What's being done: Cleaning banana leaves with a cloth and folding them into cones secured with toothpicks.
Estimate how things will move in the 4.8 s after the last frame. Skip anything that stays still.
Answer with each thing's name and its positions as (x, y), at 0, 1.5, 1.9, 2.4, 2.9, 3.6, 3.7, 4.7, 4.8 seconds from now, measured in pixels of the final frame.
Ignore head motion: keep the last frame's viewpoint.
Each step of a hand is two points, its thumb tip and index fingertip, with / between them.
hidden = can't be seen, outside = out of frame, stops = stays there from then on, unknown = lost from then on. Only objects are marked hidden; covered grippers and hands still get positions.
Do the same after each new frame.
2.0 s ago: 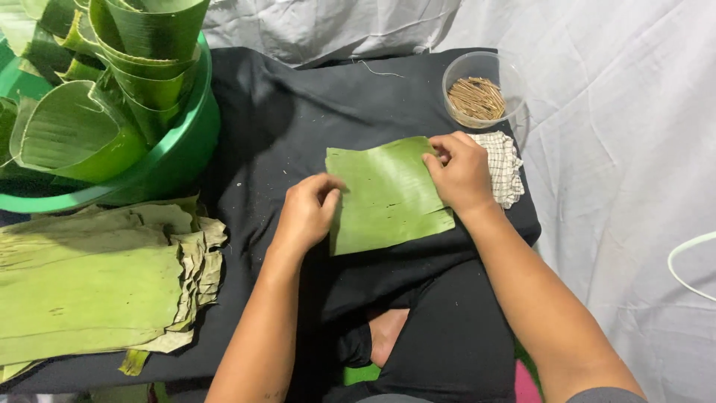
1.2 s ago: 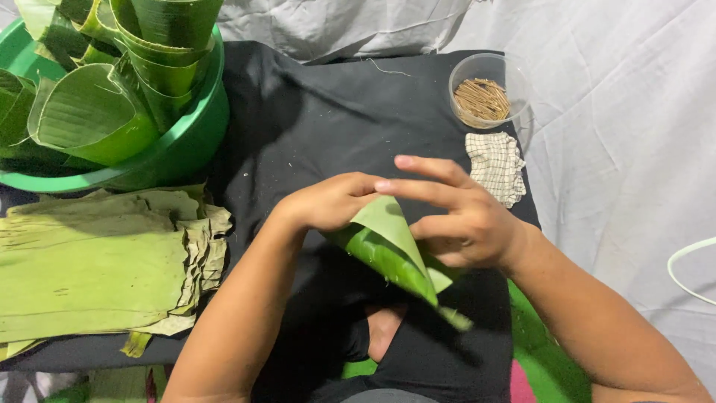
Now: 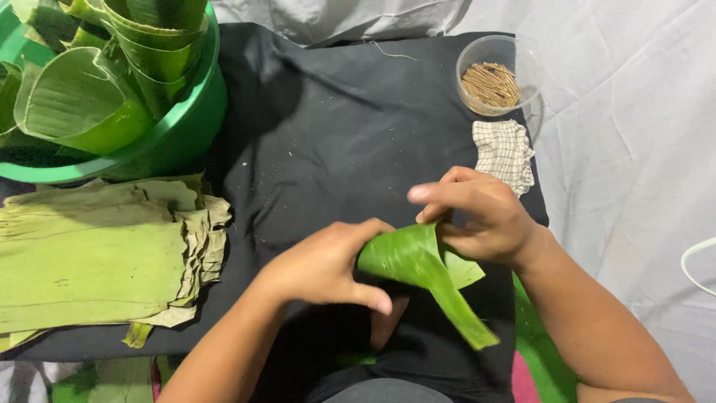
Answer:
glossy green banana leaf: (412, 257) (405, 187) (428, 176) (433, 131) (441, 40) (434, 47) (435, 44) (445, 41) (446, 43)
wooden toothpick: hidden hidden hidden hidden hidden (483, 90) (473, 93) (455, 89) (456, 92)
left hand: (386, 315)/(395, 244) (373, 222)/(408, 224) (398, 235)/(423, 221) (409, 174)/(428, 169) (424, 78)/(441, 69) (416, 82)/(435, 76) (417, 81)/(436, 76) (425, 86)/(444, 83) (428, 88)/(445, 85)
right hand: (431, 214)/(416, 200) (453, 205)/(443, 158) (432, 188)/(458, 184) (473, 130)/(491, 91) (491, 116)/(488, 112) (492, 94)/(485, 94) (480, 93)/(474, 93) (468, 93)/(461, 93) (467, 93)/(459, 96)

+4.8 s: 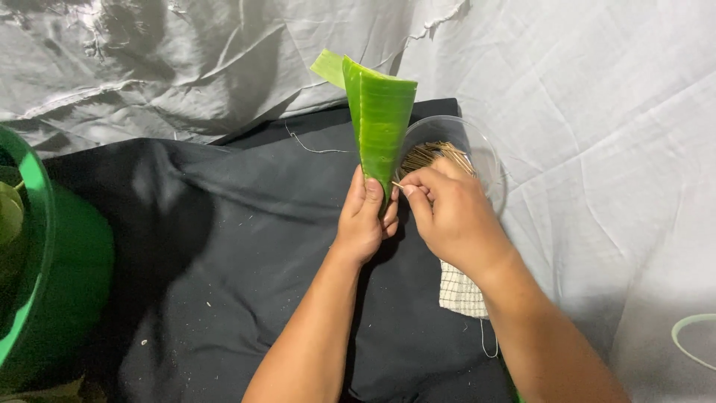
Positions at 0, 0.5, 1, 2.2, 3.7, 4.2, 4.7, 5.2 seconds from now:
glossy green banana leaf: (379, 120) (381, 121) (388, 126) (390, 131) (364, 129) (380, 128) (240, 298) (187, 389)
left hand: (367, 177)/(388, 165) (365, 179)/(389, 167) (366, 177)/(393, 166) (374, 183)/(396, 164) (381, 187)/(393, 154) (362, 206)/(376, 165) (286, 391)/(310, 340) outside
right hand: (414, 188)/(406, 189) (409, 184)/(404, 185) (406, 181)/(401, 186) (400, 182)/(403, 194) (398, 174)/(414, 171) (399, 179)/(413, 178) (317, 323)/(335, 315) outside/(219, 371)

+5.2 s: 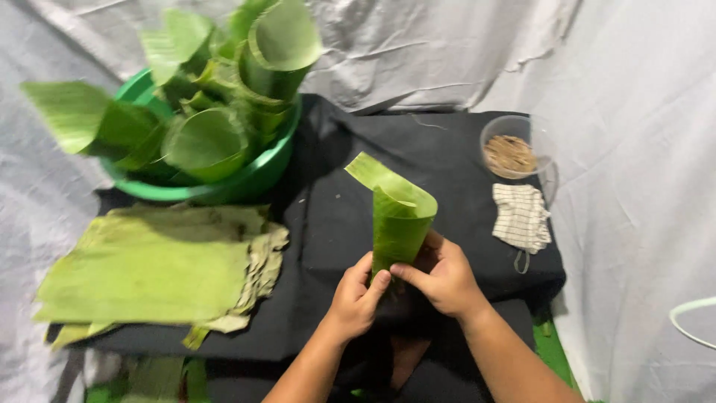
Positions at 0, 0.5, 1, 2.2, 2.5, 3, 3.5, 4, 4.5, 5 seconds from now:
glossy green banana leaf: (399, 224) (362, 226) (293, 104) (296, 135) (293, 133) (309, 144) stops
banana leaf with brown marks: (151, 272) (151, 272) (151, 272) (151, 272) (151, 272) (151, 272) (151, 272) (151, 272) (190, 264) (204, 250)
left hand: (389, 274)/(398, 265) (362, 273)/(355, 241) (303, 149)/(277, 111) (300, 159)/(291, 159) (297, 156)/(289, 129) (230, 207)/(220, 188) (222, 263)/(185, 246) (186, 267)/(164, 255) (185, 267)/(167, 257) (186, 256)/(174, 254)
right hand: (397, 272)/(397, 237) (370, 275)/(364, 235) (298, 153)/(309, 114) (321, 172)/(322, 153) (319, 166)/(319, 149) (324, 173)/(326, 160) (314, 282)/(309, 236) (324, 257)/(314, 242) (313, 227)/(310, 216) (335, 217)/(335, 218)

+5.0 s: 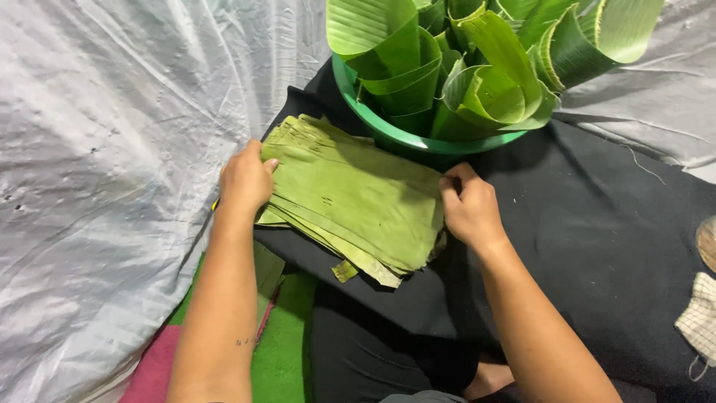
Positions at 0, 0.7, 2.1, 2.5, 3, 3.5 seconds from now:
banana leaf with brown marks: (356, 199) (491, 244) (594, 290) (577, 285) (605, 297) (584, 287)
white checkered cloth: (699, 317) (699, 317) (534, 266) (583, 286) (585, 264) (627, 282)
left hand: (272, 163)/(261, 156) (346, 170)/(335, 153) (499, 244)/(485, 248) (504, 242)/(488, 246) (503, 246)/(488, 248) (508, 242)/(494, 244)
right hand: (447, 182)/(443, 182) (575, 245)/(577, 227) (537, 289)/(528, 258) (570, 301)/(578, 278) (569, 278)/(561, 244) (599, 295)/(608, 268)

